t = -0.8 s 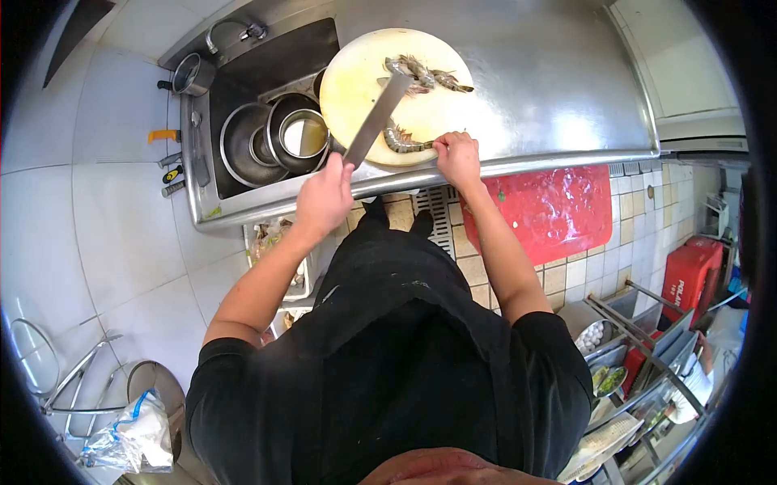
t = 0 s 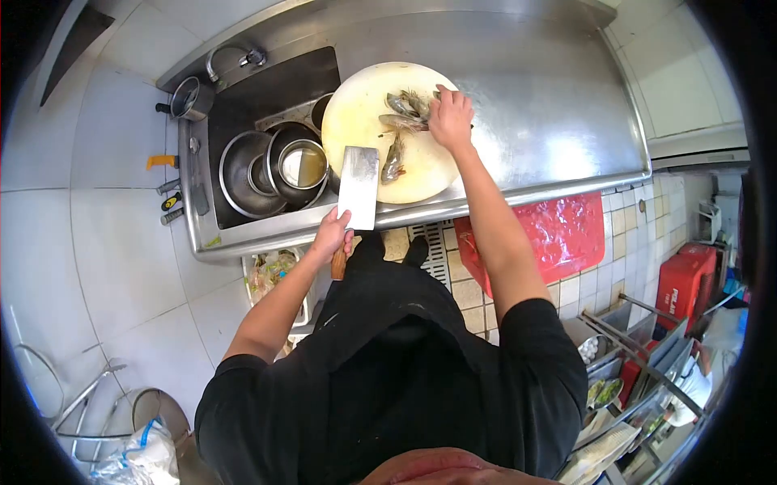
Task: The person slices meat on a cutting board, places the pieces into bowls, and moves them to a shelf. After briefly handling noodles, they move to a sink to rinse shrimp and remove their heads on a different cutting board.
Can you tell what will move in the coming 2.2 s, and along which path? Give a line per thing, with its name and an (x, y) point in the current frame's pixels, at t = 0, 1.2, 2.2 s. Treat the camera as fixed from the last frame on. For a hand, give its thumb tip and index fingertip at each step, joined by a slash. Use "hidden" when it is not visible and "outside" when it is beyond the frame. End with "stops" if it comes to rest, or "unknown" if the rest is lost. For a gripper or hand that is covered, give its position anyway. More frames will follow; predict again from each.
cleaver with wooden handle: (357, 194) (354, 113) (354, 113)
raw shrimp bodies: (439, 96) (444, 142) (479, 157)
bunch of shrimp heads: (406, 112) (421, 124) (426, 157)
left hand: (350, 210)/(354, 212) (390, 127)/(421, 115) (406, 157)/(416, 144)
right hand: (429, 103)/(442, 85) (441, 157)/(453, 151) (462, 159)/(469, 163)

